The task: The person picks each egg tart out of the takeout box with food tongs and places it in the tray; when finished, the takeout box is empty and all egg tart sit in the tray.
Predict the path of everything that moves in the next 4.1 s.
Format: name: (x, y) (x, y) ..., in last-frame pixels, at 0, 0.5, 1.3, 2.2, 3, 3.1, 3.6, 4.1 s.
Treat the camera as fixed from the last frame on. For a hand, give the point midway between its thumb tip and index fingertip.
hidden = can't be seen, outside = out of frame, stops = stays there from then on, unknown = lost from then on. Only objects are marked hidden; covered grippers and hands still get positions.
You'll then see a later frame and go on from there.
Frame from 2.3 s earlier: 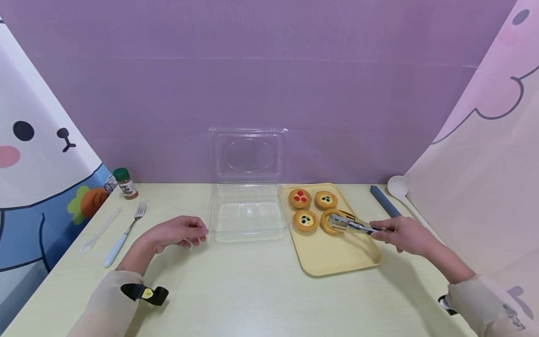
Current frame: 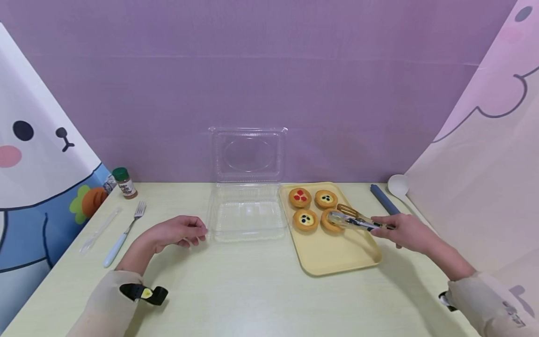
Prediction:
metal food tongs: (362, 221) (363, 221) (369, 211) (379, 209) stops
right hand: (370, 226) (370, 225) (375, 215) (385, 214) (382, 217) stops

